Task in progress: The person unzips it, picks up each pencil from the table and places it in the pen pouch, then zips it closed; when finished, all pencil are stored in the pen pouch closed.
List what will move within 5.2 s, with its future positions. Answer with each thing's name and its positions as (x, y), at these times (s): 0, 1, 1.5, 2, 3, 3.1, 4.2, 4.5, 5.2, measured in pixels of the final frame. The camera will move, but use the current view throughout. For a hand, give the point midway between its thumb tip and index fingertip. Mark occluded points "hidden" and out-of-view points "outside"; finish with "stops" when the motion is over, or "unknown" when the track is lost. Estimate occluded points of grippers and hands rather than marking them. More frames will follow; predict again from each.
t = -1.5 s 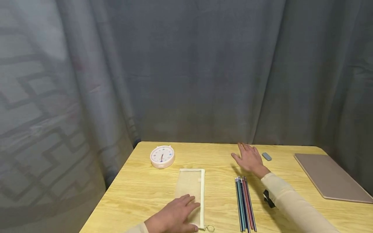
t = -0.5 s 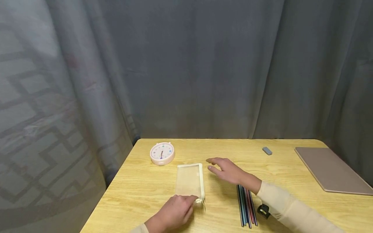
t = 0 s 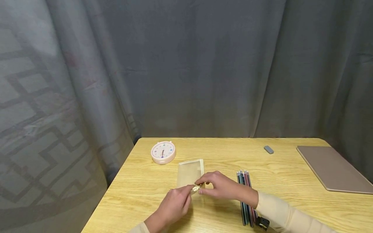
cream mesh pen pouch: (191, 176) (189, 176) (200, 180) (203, 183) (201, 184) (201, 186) (192, 181) stops
left hand: (194, 193) (193, 195) (195, 202) (201, 211) (207, 181) (207, 181) (191, 172) stops
right hand: (198, 191) (206, 184) (218, 166) (219, 162) (214, 161) (214, 161) (247, 150) (258, 158) (253, 176)

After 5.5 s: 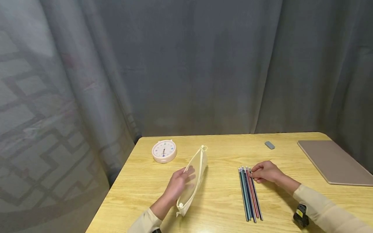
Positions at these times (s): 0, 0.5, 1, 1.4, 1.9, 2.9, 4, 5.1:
cream mesh pen pouch: (194, 181) (193, 182) (193, 182) (196, 180) (201, 179) (203, 177) (199, 177) (198, 179)
dark blue pencil: (255, 194) (265, 197) (255, 183) (236, 173) (213, 166) (204, 172) hidden hidden
left hand: (193, 171) (192, 171) (194, 170) (197, 169) (202, 168) (206, 165) (200, 166) (198, 168)
right hand: (256, 176) (257, 176) (257, 162) (241, 152) (221, 144) (213, 152) (241, 157) (252, 175)

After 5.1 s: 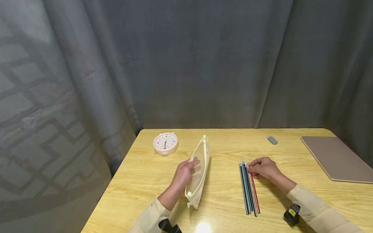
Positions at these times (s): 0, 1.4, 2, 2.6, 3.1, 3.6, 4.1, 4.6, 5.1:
red pencil: (254, 188) (242, 166) (223, 157) (209, 159) (206, 165) (207, 168) (210, 175) hidden hidden
left hand: (199, 162) (200, 162) (203, 162) (205, 160) (208, 161) (208, 161) (205, 159) (201, 160) (201, 161)
right hand: (253, 170) (250, 146) (231, 135) (218, 135) (213, 139) (212, 144) (217, 141) (235, 141) (250, 158)

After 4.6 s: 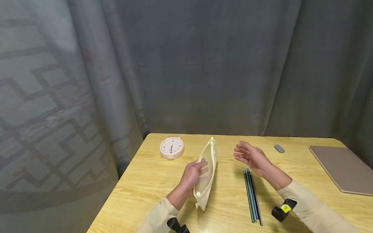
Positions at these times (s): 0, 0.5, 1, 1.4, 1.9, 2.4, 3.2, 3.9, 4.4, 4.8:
dark blue pencil: (255, 197) (255, 197) (256, 195) (259, 198) (265, 203) (262, 193) (235, 162) (217, 155) (213, 163) (212, 164)
right hand: (240, 144) (257, 163) (255, 172) (256, 179) (259, 178) (261, 170) (244, 143) (228, 135) (221, 141) (217, 144)

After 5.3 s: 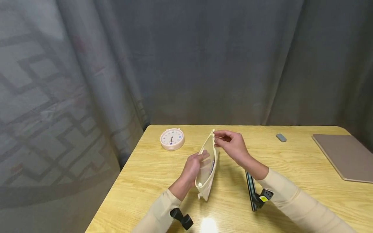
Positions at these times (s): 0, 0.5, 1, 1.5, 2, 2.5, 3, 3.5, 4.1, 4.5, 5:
black pencil: (253, 184) (253, 184) (253, 184) (254, 183) (256, 186) (262, 185) (253, 160) (238, 150) (216, 148) (214, 155) (213, 159)
right hand: (218, 138) (237, 138) (252, 155) (253, 164) (254, 168) (257, 164) (256, 142) (243, 131) (226, 130) (222, 136) (220, 140)

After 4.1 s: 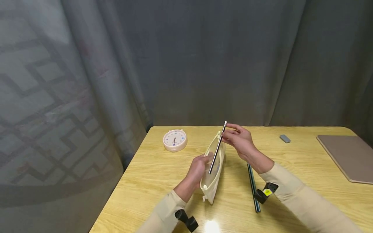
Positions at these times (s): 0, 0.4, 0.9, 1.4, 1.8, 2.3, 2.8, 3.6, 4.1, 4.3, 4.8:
black pencil: (217, 148) (215, 155) (214, 159) (216, 168) hidden hidden hidden hidden hidden hidden hidden
teal pencil: (255, 186) (255, 186) (255, 186) (255, 186) (255, 186) (255, 186) (255, 185) (259, 183) (246, 159) (240, 153) (223, 149)
right hand: (227, 130) (224, 137) (222, 140) (229, 136) (246, 144) (254, 165) (256, 167) (260, 162) (255, 140) (251, 134) (235, 129)

